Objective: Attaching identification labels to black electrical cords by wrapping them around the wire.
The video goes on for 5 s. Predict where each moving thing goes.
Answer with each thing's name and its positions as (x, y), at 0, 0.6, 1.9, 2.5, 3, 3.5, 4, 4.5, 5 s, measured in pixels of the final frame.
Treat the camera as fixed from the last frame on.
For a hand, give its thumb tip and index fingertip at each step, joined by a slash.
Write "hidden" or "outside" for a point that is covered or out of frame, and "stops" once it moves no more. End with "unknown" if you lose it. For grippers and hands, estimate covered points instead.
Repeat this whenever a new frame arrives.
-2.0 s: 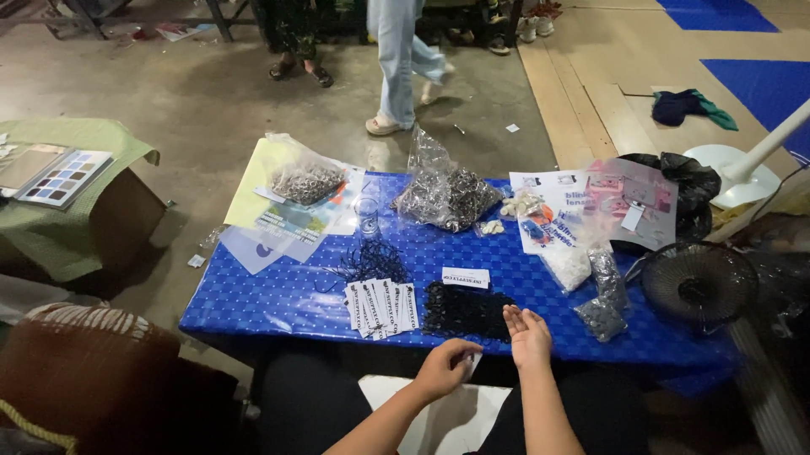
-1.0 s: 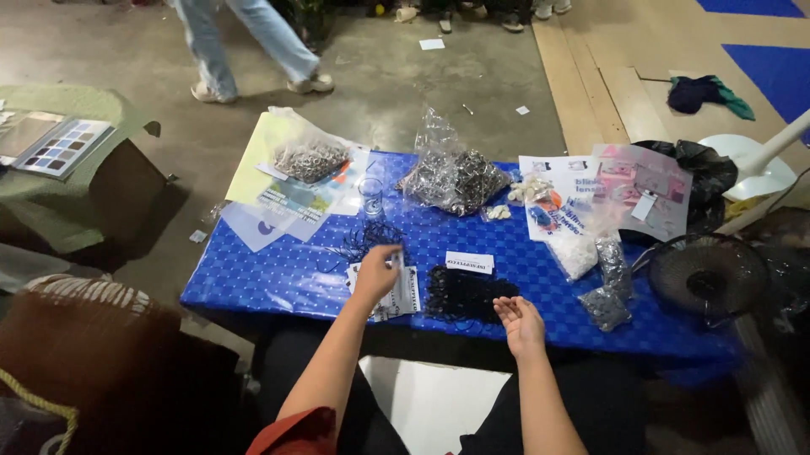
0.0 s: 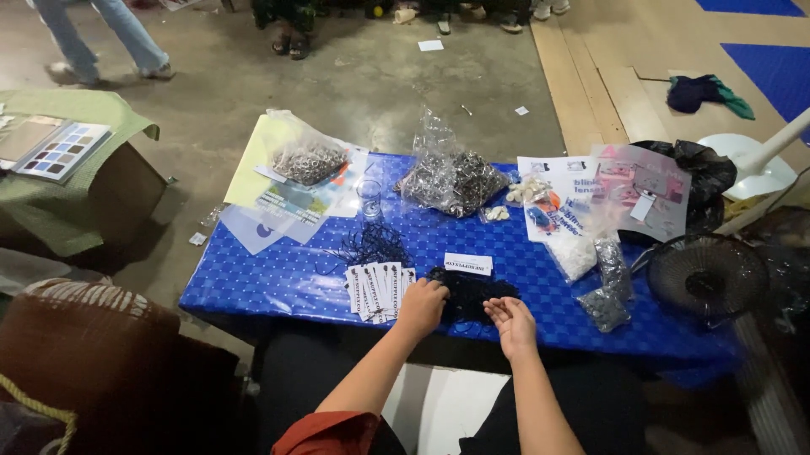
white printed label tag: (468, 264) (468, 264) (468, 264) (468, 264) (468, 264) (478, 264) (480, 266) (452, 298) (439, 319)
thin black cord: hidden (454, 310) (478, 315) (503, 307) (505, 307) (503, 309) (502, 308) (488, 308) (463, 316)
left hand: (443, 303)/(445, 296) (439, 304)/(444, 300) (442, 328)/(443, 326) (440, 308)/(447, 298) (457, 270)/(472, 257) (449, 281)/(461, 269) (468, 276)/(478, 257) (452, 301)/(457, 291) (437, 325)/(446, 307)
right hand: (507, 298)/(504, 300) (468, 310)/(464, 307) (519, 298)/(528, 294) (520, 296)/(521, 294) (516, 299)/(519, 296) (512, 300)/(514, 297) (512, 299)/(512, 296) (495, 298)/(495, 298) (461, 315)/(461, 320)

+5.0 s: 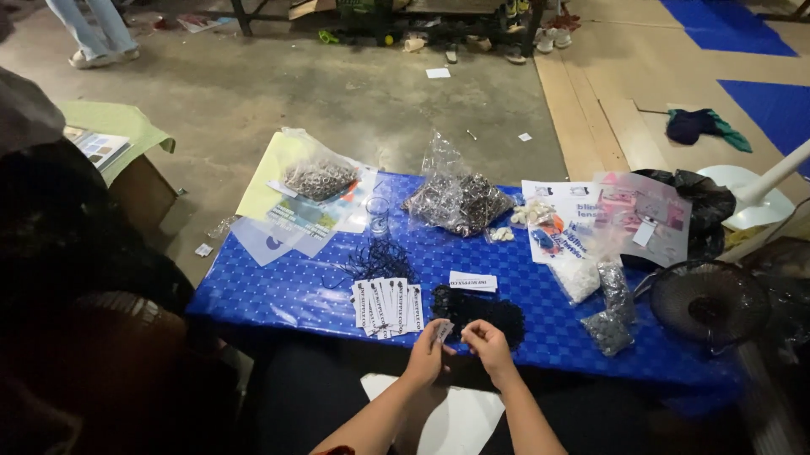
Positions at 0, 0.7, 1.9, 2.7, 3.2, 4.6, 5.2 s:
left hand: (439, 340)/(448, 323) (449, 348)/(459, 331) (450, 347)/(455, 329) (445, 346)/(454, 329) (448, 340)/(452, 333) (448, 340)/(446, 340) (451, 341)/(448, 346)
right hand: (463, 331)/(463, 336) (456, 338)/(455, 344) (455, 337)/(458, 345) (453, 332)/(458, 333) (453, 333)/(449, 337) (457, 330)/(459, 332) (476, 319)/(477, 323)

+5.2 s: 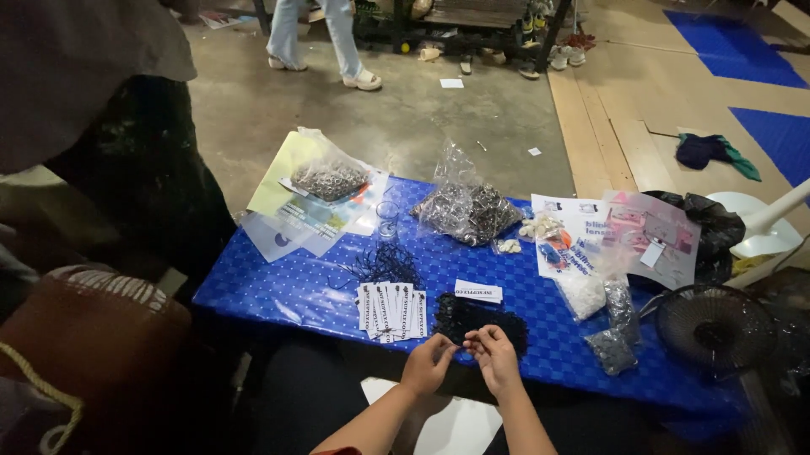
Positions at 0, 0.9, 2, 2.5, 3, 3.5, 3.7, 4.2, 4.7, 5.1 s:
white printed label tag: (449, 351) (449, 354) (462, 364) (466, 393) (417, 270) (393, 304) (391, 308) hidden hidden hidden
thin black cord: (463, 344) (480, 343) (496, 348) (498, 357) (403, 245) (392, 270) hidden hidden hidden hidden
left hand: (454, 349)/(450, 353) (456, 352)/(454, 353) (471, 362)/(473, 362) (474, 378)/(483, 370) (415, 260)/(418, 242) (395, 292)/(398, 282) (395, 293)/(397, 283) (424, 311)/(428, 313) (432, 315)/(434, 326) (432, 318)/(438, 319)
right hand: (480, 328)/(480, 333) (517, 328)/(517, 327) (536, 331)/(536, 331) (530, 330)/(531, 332) (521, 326)/(523, 325) (517, 329)/(518, 325) (516, 328)/(516, 324) (511, 327)/(512, 322) (505, 325)/(503, 322) (503, 325)/(501, 321)

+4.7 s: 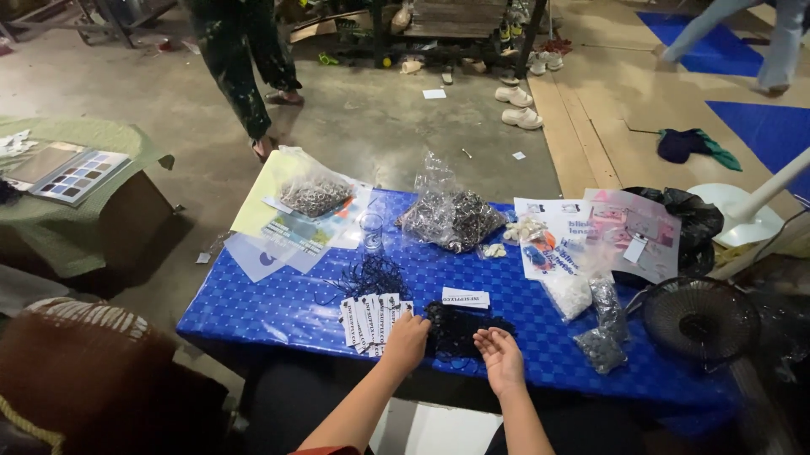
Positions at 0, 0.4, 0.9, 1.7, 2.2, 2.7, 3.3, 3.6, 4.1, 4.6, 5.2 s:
white printed label tag: (466, 298) (466, 298) (466, 298) (466, 298) (466, 298) (466, 298) (466, 298) (472, 298) (469, 288) (467, 281) (445, 355)
white printed label tag: hidden hidden hidden hidden hidden hidden hidden hidden (476, 301) (467, 296) (458, 300)
thin black cord: hidden (442, 323) (453, 330) (479, 328) (495, 331) (492, 333) (490, 335) (490, 336) (489, 336) (491, 338) (462, 339)
left hand: (420, 327)/(423, 337) (420, 330)/(426, 330) (449, 344)/(455, 333) (433, 339)/(448, 333) (447, 304)/(452, 292) (448, 299)/(448, 302) (443, 300)/(451, 298) (442, 302)/(453, 297) (453, 301)/(458, 295) (450, 289)/(455, 285) (440, 367)/(449, 342)
right hand: (493, 332)/(492, 328) (492, 332)/(489, 328) (471, 329)/(457, 321) (519, 325)/(524, 321) (508, 328)/(512, 324) (503, 328)/(506, 324) (499, 329)/(502, 326) (498, 329)/(501, 326) (498, 330)/(501, 327) (500, 332)/(503, 329) (464, 335)/(462, 335)

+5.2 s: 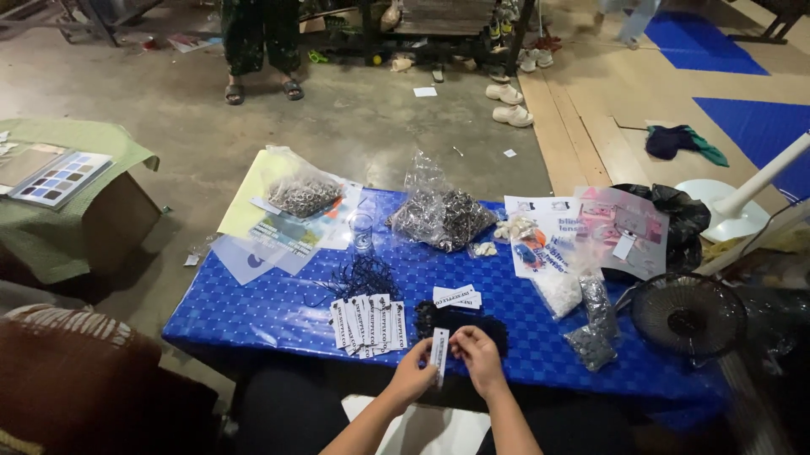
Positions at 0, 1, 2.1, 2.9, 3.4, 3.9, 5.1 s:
white printed label tag: (438, 355) (417, 366) (424, 365) (420, 365) (412, 362) (417, 364) (430, 412)
thin black cord: (456, 339) (427, 356) (430, 355) (429, 363) (447, 352) (454, 351) (461, 366)
left hand: (433, 367)/(442, 342) (419, 372)/(424, 354) (422, 377)/(428, 345) (423, 367)/(419, 374) (417, 361)/(417, 368) (422, 366)/(419, 365) (439, 394)/(440, 385)
right hand: (457, 334)/(455, 334) (426, 358)/(428, 366) (427, 358)/(428, 364) (429, 357)/(431, 359) (484, 332)/(486, 331) (503, 333)/(503, 331) (495, 333)/(496, 331)

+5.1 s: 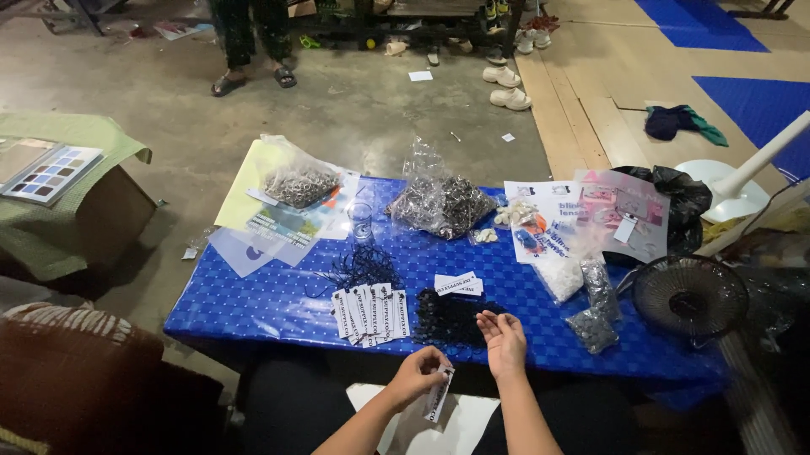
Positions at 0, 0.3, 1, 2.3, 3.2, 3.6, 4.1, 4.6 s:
white printed label tag: (438, 393) (431, 369) (383, 292) (432, 322) (373, 311) (379, 312) hidden hidden
thin black cord: (467, 349) (456, 329) (372, 262) (440, 293) (367, 276) hidden hidden hidden
left hand: (446, 376)/(447, 367) (438, 356)/(443, 338) (384, 277)/(385, 261) (431, 313)/(442, 291) (368, 299)/(376, 272) (380, 302)/(386, 273) (437, 346)/(441, 340) (431, 343)/(434, 343)
right hand: (500, 316)/(500, 314) (484, 316)/(485, 314) (475, 319)/(471, 314) (492, 312)/(490, 311) (494, 315)/(489, 315) (473, 316)/(468, 315) (440, 338)/(441, 344) (478, 313)/(478, 316)

